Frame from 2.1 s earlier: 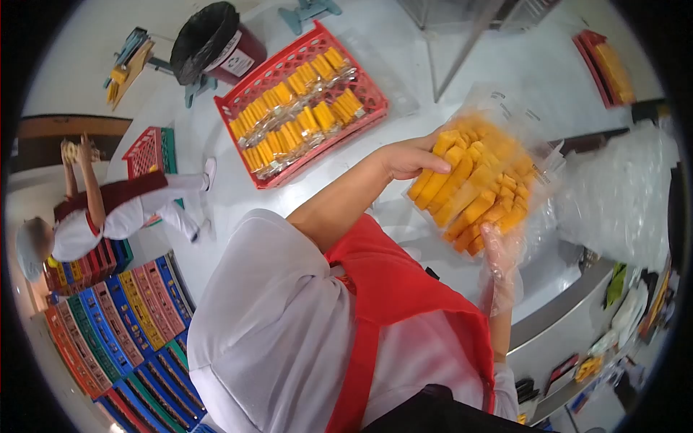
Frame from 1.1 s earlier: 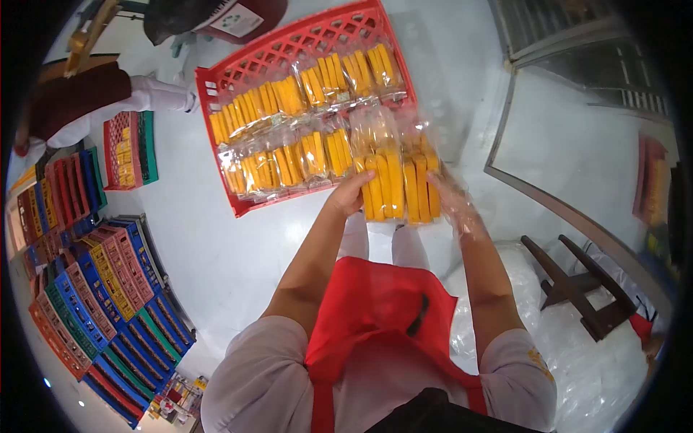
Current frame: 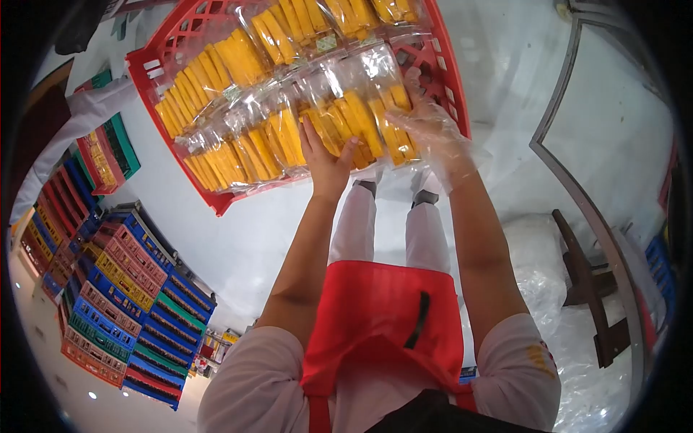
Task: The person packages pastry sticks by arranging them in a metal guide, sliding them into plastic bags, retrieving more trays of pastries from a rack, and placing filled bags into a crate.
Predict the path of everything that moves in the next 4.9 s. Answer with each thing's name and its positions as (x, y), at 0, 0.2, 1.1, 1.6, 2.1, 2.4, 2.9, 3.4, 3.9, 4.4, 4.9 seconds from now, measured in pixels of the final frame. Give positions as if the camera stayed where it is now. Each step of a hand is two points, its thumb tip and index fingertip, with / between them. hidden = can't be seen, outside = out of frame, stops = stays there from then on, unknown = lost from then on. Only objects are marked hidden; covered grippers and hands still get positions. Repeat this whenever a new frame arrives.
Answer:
metal guide with handle: hidden hidden hidden hidden outside (375, 423) outside outside outside outside outside
small bunch of yellow pastry sticks: hidden hidden hidden hidden (413, 424) (413, 424) (413, 424) (413, 424) (415, 432) outside (338, 432)
left hand: (355, 139)/(305, 118) (345, 157)/(297, 133) (215, 302)/(219, 300) (249, 282)/(251, 265) (418, 351)/(421, 340) (415, 414)/(419, 407) (425, 432)/(429, 428) (450, 428)/(451, 425) (456, 427)/(456, 424) (455, 426)/(455, 423) (448, 429)/(450, 425)
right hand: (390, 111)/(398, 76) (399, 118)/(416, 87) (530, 329)/(530, 324) (436, 362)/(433, 358) outside/(386, 432) (361, 425)/(359, 419) outside/(413, 431) (404, 432)/(407, 431) outside outside outside/(337, 432)

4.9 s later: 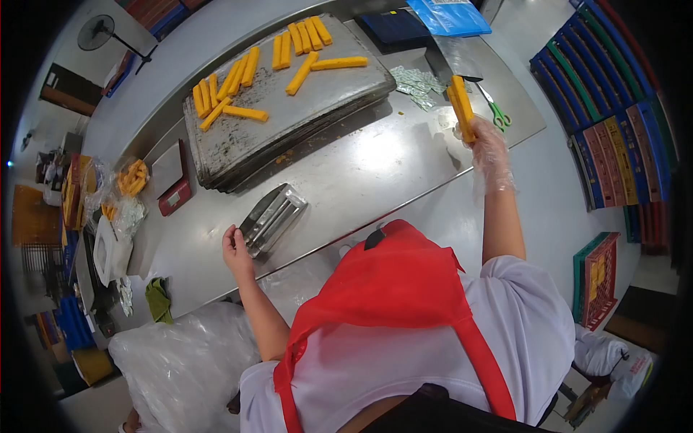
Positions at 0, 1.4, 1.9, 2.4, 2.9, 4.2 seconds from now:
green-handled scissors: (494, 108) (494, 108) (494, 108) (494, 108) (498, 108) (281, 151)
small bunch of yellow pastry sticks: (461, 106) (479, 131) stops
single yellow pastry stick: (246, 113) (245, 115) (321, 129) (328, 120) (271, 129) (229, 150)
left hand: (236, 230)/(234, 225) (209, 258)/(207, 252) (326, 134)/(329, 122) (330, 123)/(337, 113) (257, 136)/(271, 128) (215, 151)/(226, 154)
right hand: (475, 119)/(467, 117) (257, 112)/(254, 115) (393, 123)/(384, 121) (502, 112)/(500, 106) (500, 113)/(499, 109) (285, 170)/(278, 148)

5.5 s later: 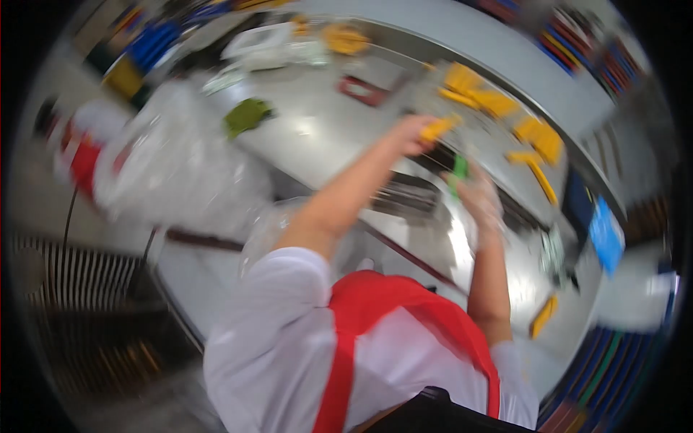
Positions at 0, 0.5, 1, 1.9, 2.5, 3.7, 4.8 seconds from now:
metal guide with handle: (406, 196) (406, 196) (406, 196) (406, 196) (406, 196) (406, 196) (423, 199)
single yellow pastry stick: (440, 128) (407, 142) (368, 134) (421, 128) (439, 134) (462, 198) (422, 219)
left hand: (436, 117)/(440, 125) (401, 138)/(406, 145) (357, 129)/(366, 134) (415, 124)/(424, 124) (433, 129)/(440, 126) (462, 182)/(470, 186) (394, 211)/(408, 169)
right hand: (446, 179)/(466, 163) (453, 167)/(464, 152) (455, 157)/(461, 139) (438, 176)/(460, 160) (445, 178)/(453, 167) (511, 244)/(522, 221) (540, 180)/(545, 172)

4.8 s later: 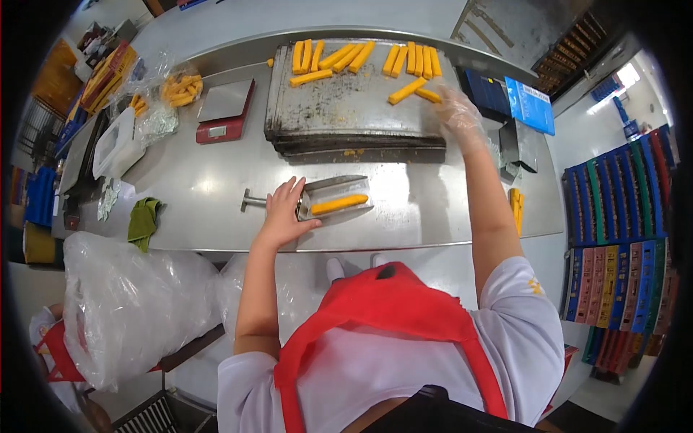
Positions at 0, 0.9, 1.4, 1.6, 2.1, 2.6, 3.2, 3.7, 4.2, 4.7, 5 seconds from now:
metal guide with handle: (336, 197) (330, 199) (341, 200) (344, 203) (350, 211) (347, 212) (351, 211) (350, 211) (352, 210) (354, 207) (353, 204)
pair of yellow pastry sticks: (419, 93) (411, 104) (387, 191) (385, 197) (359, 201) (353, 214) (361, 205) (353, 205) stops
left hand: (316, 226)/(303, 180) (295, 226)/(278, 192) (325, 196)/(317, 177) (327, 198)/(320, 179) (334, 204)/(328, 187) stops
right hand: (438, 105)/(439, 94) (423, 127)/(432, 112) (412, 202)/(409, 181) (409, 208)/(407, 185) (380, 205)/(386, 191) (378, 220)/(373, 210) (386, 196)/(388, 197) (380, 211)/(381, 197) (376, 211)/(375, 201) (432, 115)/(435, 113) (415, 67)/(426, 68)

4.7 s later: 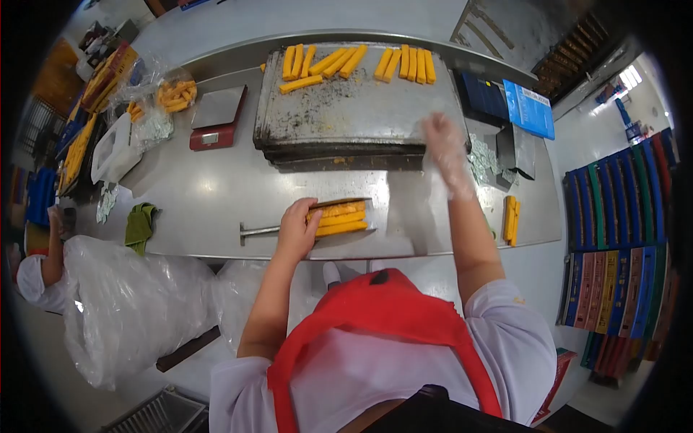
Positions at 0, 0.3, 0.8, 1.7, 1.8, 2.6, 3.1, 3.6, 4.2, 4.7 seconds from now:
metal guide with handle: (340, 218) (340, 215) (337, 214) (342, 206) (341, 205) (341, 204) (348, 206) (350, 207) (349, 208) (353, 204)
three yellow pastry sticks: (421, 65) (420, 58) (428, 76) (344, 205) (344, 205) (344, 205) (344, 205) (344, 205) (344, 205) hidden
three yellow pastry sticks: (393, 63) (393, 63) (393, 63) (393, 63) (390, 63) (410, 77) (410, 103) (411, 98) (364, 205) (360, 207)
left hand: (319, 213)/(314, 202) (318, 212)/(312, 201) (313, 207)/(310, 199) (316, 195)/(319, 188) (317, 196)/(318, 188) (317, 197)/(318, 188) (317, 196)/(318, 188) (316, 195)/(318, 189) (316, 189)/(320, 188) (327, 192)/(330, 186)
right hand: (423, 122)/(427, 119) (408, 71)/(420, 71) (425, 90)/(443, 83) (388, 80)/(401, 67) (395, 60)/(404, 57) (408, 91)/(416, 84) (423, 124)/(424, 103) (423, 114)/(426, 103) (389, 222)/(379, 194) (404, 119)/(414, 104)

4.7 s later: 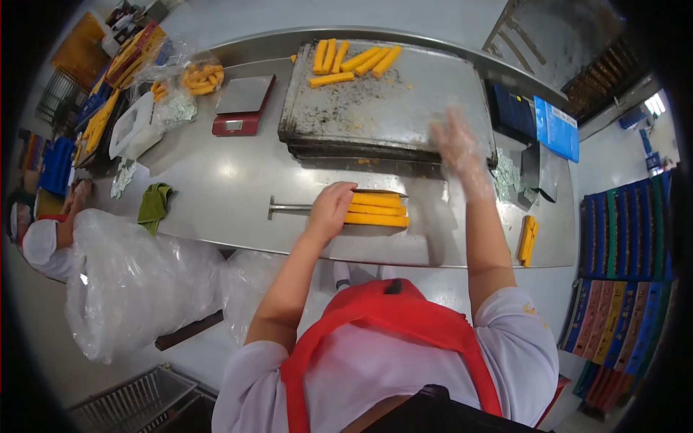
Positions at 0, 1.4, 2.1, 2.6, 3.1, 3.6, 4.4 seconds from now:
small bunch of yellow pastry sticks: (527, 239) (534, 231) (475, 423) (364, 411) outside hidden hidden
left hand: (349, 193)/(353, 187) (351, 195)/(355, 179) (533, 278)/(540, 270) (522, 359)/(523, 357) (515, 401)/(517, 396) (466, 388)/(473, 387) (288, 326)/(290, 323)
right hand: (434, 127)/(446, 113) (530, 240)/(536, 241) (468, 420)/(463, 419) (360, 418)/(357, 416) outside (424, 398)/(421, 398) (456, 339)/(460, 341)

